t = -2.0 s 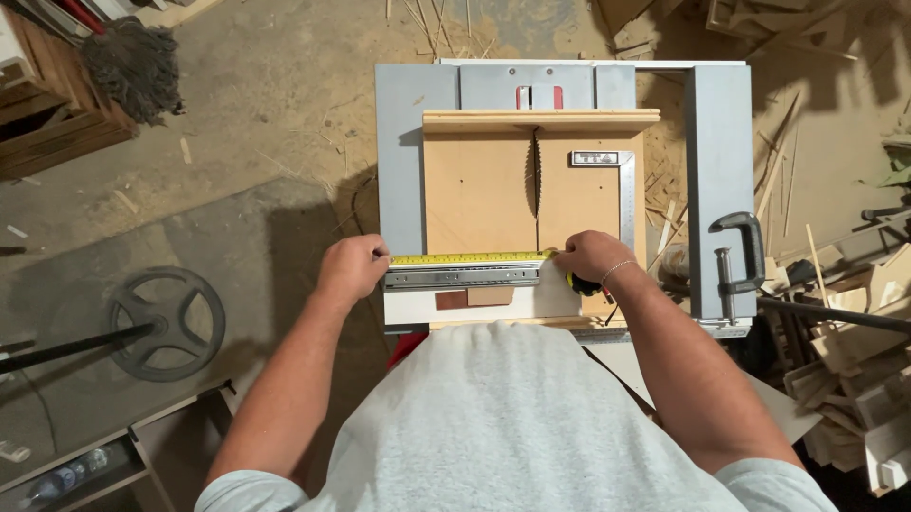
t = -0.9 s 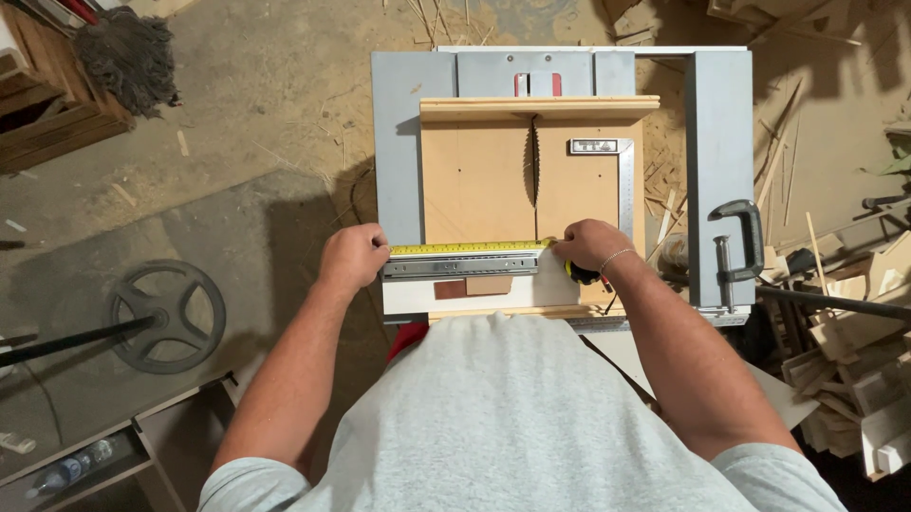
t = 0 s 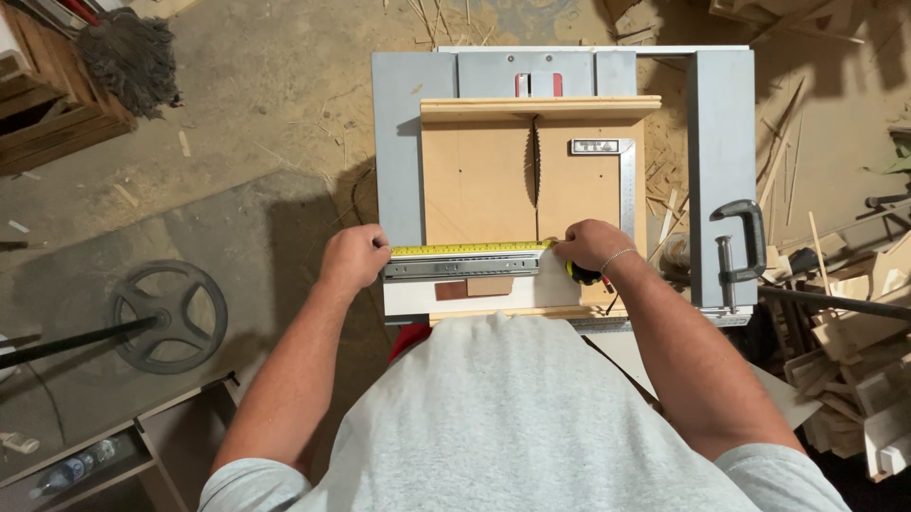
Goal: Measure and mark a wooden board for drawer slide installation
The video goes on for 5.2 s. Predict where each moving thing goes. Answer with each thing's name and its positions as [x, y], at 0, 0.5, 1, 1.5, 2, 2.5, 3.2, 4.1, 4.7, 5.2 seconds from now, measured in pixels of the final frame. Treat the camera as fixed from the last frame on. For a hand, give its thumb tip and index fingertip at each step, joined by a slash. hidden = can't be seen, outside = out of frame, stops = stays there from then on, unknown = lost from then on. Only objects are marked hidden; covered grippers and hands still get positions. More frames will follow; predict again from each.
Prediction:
yellow and black tape measure: [584, 273] [584, 273] [584, 273] [583, 272] [583, 272] [584, 271] [583, 272] [599, 268] stops
right hand: [554, 247]/[570, 256] [552, 248]/[571, 257] [555, 247]/[569, 256] [553, 247]/[570, 256] [553, 248]/[570, 257] [552, 248]/[571, 256] [552, 247]/[571, 255] [570, 246]/[586, 249] [582, 239]/[582, 238] [583, 239]/[585, 239]

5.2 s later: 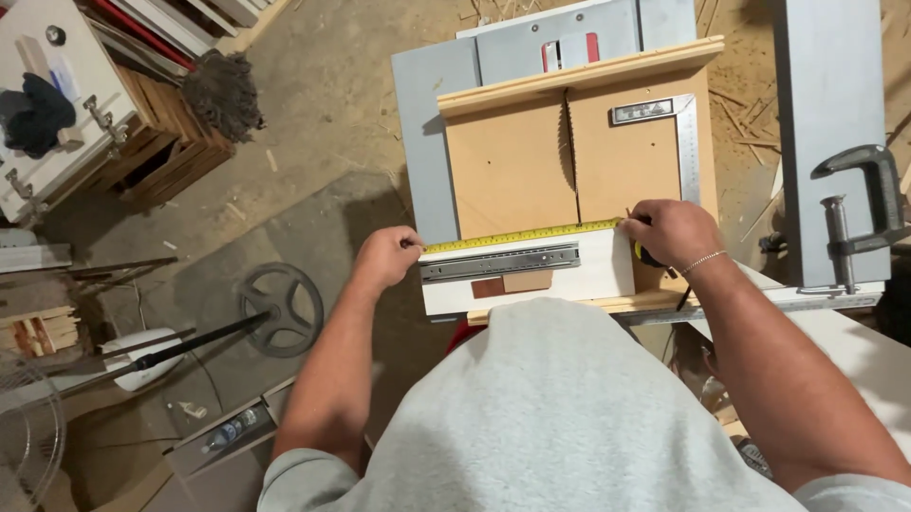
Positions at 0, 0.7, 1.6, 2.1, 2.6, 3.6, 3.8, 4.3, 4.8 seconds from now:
yellow and black tape measure: [649, 255] [649, 251] [647, 250] [652, 248] [666, 243] [661, 228] [672, 232] [662, 237] [662, 237]
red pencil: [669, 272] [669, 272] [669, 272] [669, 272] [669, 272] [669, 272] [669, 272] [654, 255] [683, 264]
left hand: [418, 253]/[424, 248] [424, 248]/[425, 244] [558, 230]/[554, 231] [574, 225]/[569, 228] [573, 226]/[567, 230] stops
right hand: [625, 225]/[630, 224] [622, 221]/[627, 219] [620, 223]/[625, 220] [619, 224]/[626, 219] [634, 228]/[648, 218] [633, 244]/[641, 231] [642, 261]/[652, 264] [664, 274]/[679, 274] [699, 275]/[709, 270]

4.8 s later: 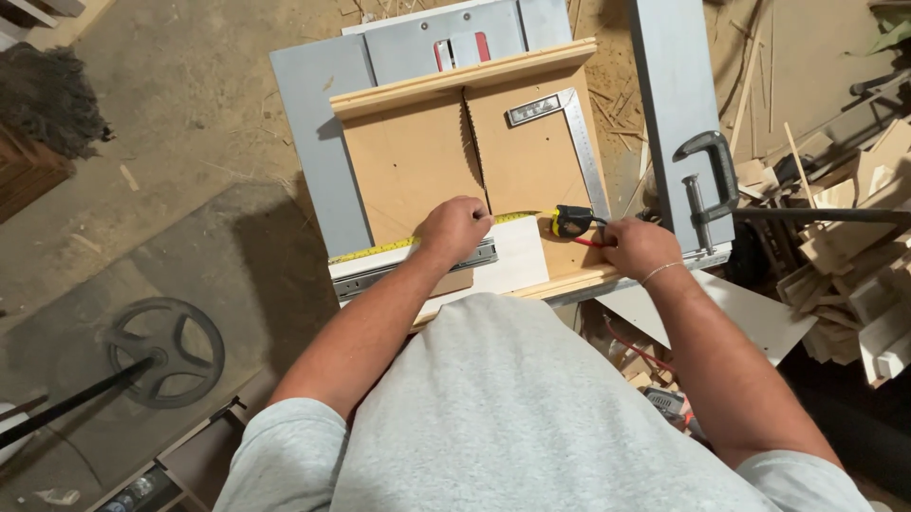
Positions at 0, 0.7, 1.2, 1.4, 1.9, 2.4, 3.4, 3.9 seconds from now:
red pencil: [588, 243] [625, 232] [575, 240] [564, 211] [550, 217] [548, 221] [557, 225] [567, 230]
right hand: [603, 251]/[609, 246] [641, 242]/[638, 237] [564, 266]/[566, 256] [544, 242]/[553, 240] [512, 237]/[516, 234] stops

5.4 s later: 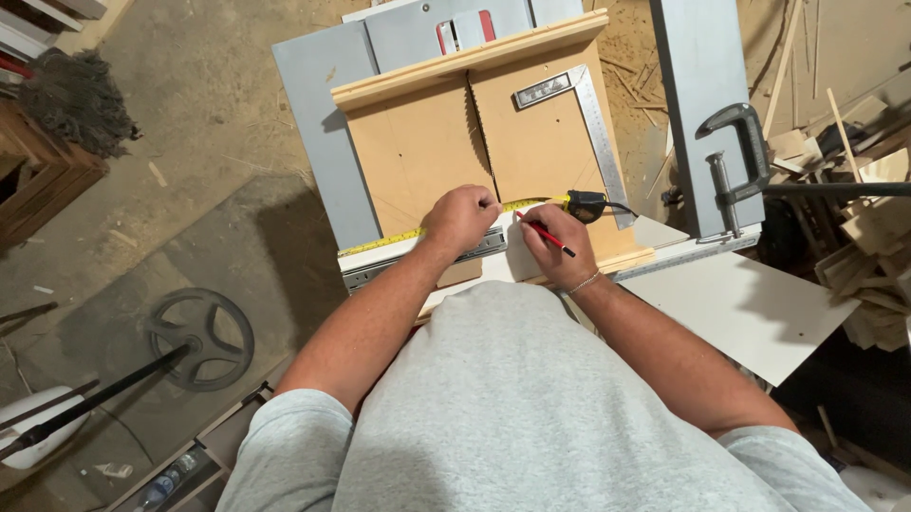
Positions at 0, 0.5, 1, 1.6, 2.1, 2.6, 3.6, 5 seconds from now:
yellow and black tape measure: [585, 205] [573, 206] [581, 212] [550, 312] [517, 286] [533, 318] [287, 394] outside
red pencil: [547, 236] [581, 214] [600, 209] [584, 285] [649, 292] [765, 145] hidden outside
black C-clamp: [739, 162] [739, 162] [739, 162] [739, 162] [739, 162] [735, 153] [598, 151] outside
left hand: [495, 211]/[494, 217] [496, 212]/[495, 217] [496, 201]/[490, 202] [489, 298]/[485, 296] [515, 245]/[535, 256] [540, 279]/[521, 308] [298, 406]/[308, 378] outside
right hand: [524, 224]/[523, 219] [559, 206]/[567, 189] [569, 214]/[574, 189] [546, 284]/[534, 275] [626, 278]/[583, 264] [736, 139]/[759, 148] [618, 113]/[595, 139] outside

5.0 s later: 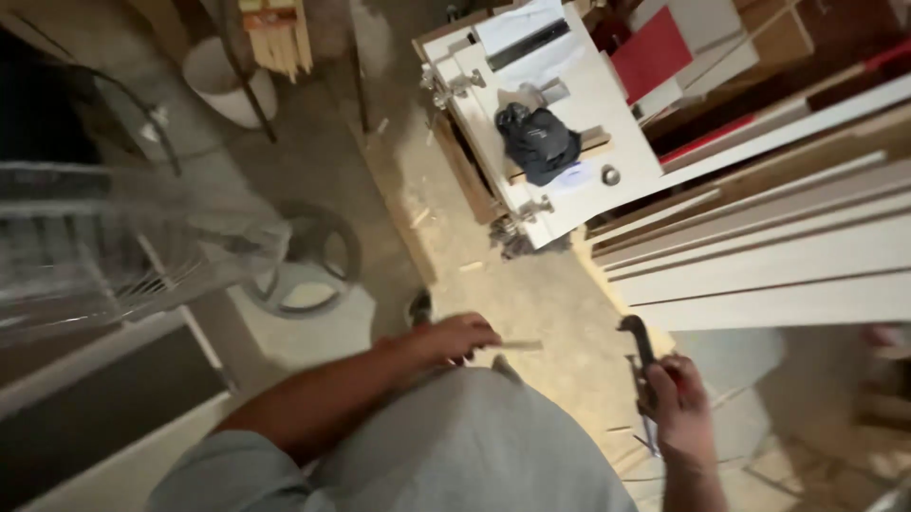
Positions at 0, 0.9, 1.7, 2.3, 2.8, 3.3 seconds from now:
yellow and black tape measure: [458, 350] [554, 253] [563, 174] [589, 118] [591, 100] [585, 107]
red pencil: [678, 368] [610, 81] [594, 96] [596, 124] [610, 68] [572, 94]
black C-clamp: [643, 373] [601, 84] [596, 83] [600, 63] stops
left hand: [501, 334]/[493, 336] [552, 225]/[545, 236] [566, 156]/[559, 169] [602, 107]/[586, 112] [589, 185]/[564, 177] [611, 214]/[587, 206]
right hand: [655, 365]/[658, 369] [596, 90]/[600, 90] [589, 97]/[592, 96] [580, 121]/[578, 112] [596, 83]/[598, 83] [588, 101]/[588, 97]

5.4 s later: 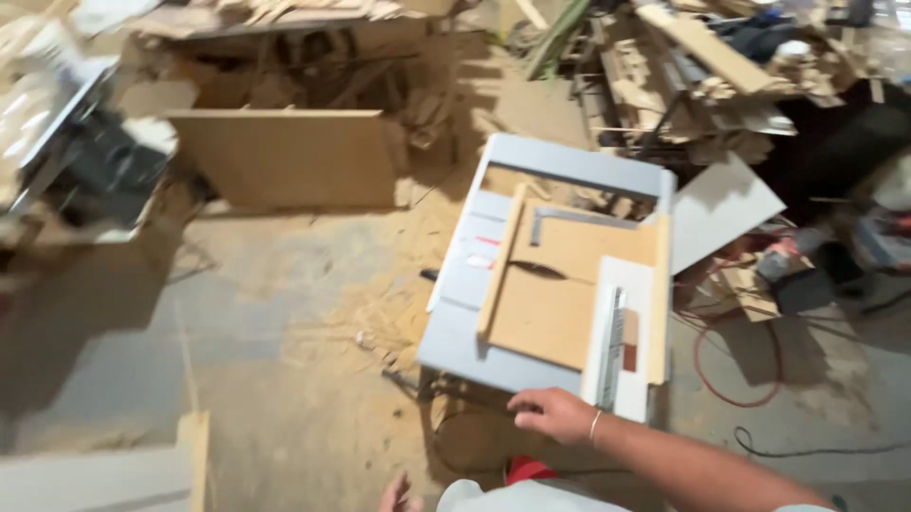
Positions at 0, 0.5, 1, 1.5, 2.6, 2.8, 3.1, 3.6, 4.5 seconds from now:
metal drawer slide: [613, 348] [613, 348] [615, 334] [610, 330] [564, 413] outside outside outside outside
folded brown sandpaper: [629, 341] [629, 341] [629, 341] [628, 349] hidden hidden hidden [345, 506] outside
left hand: [401, 467]/[405, 455] [519, 410]/[521, 418] [627, 368]/[595, 338] [618, 365]/[589, 351] [579, 453]/[557, 447] outside outside outside outside
right hand: [522, 419]/[514, 410] [691, 387]/[682, 393] [645, 396]/[651, 371] [640, 344]/[637, 327] unknown

